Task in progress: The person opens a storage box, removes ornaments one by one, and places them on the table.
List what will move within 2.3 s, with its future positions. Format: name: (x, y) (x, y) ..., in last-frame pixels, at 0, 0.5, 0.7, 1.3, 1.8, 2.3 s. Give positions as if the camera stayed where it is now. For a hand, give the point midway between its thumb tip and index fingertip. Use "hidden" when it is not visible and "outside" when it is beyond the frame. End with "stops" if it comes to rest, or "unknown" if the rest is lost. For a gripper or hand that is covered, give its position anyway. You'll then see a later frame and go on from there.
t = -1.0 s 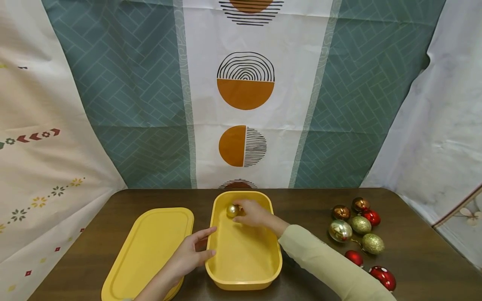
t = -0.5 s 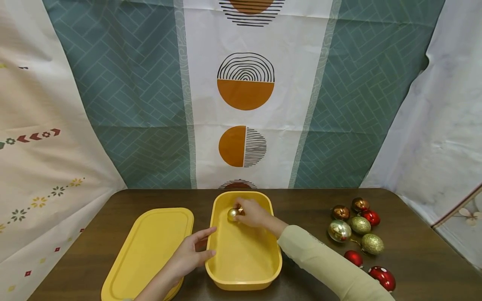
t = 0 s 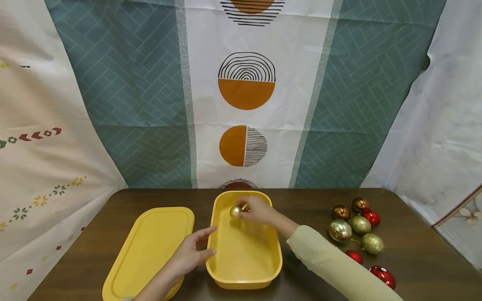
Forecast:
small gold ball ornament: (236, 212) (261, 211) (280, 213) (345, 219) (379, 227) hidden
right hand: (234, 212) (260, 212) (278, 214) (346, 221) (380, 228) unknown

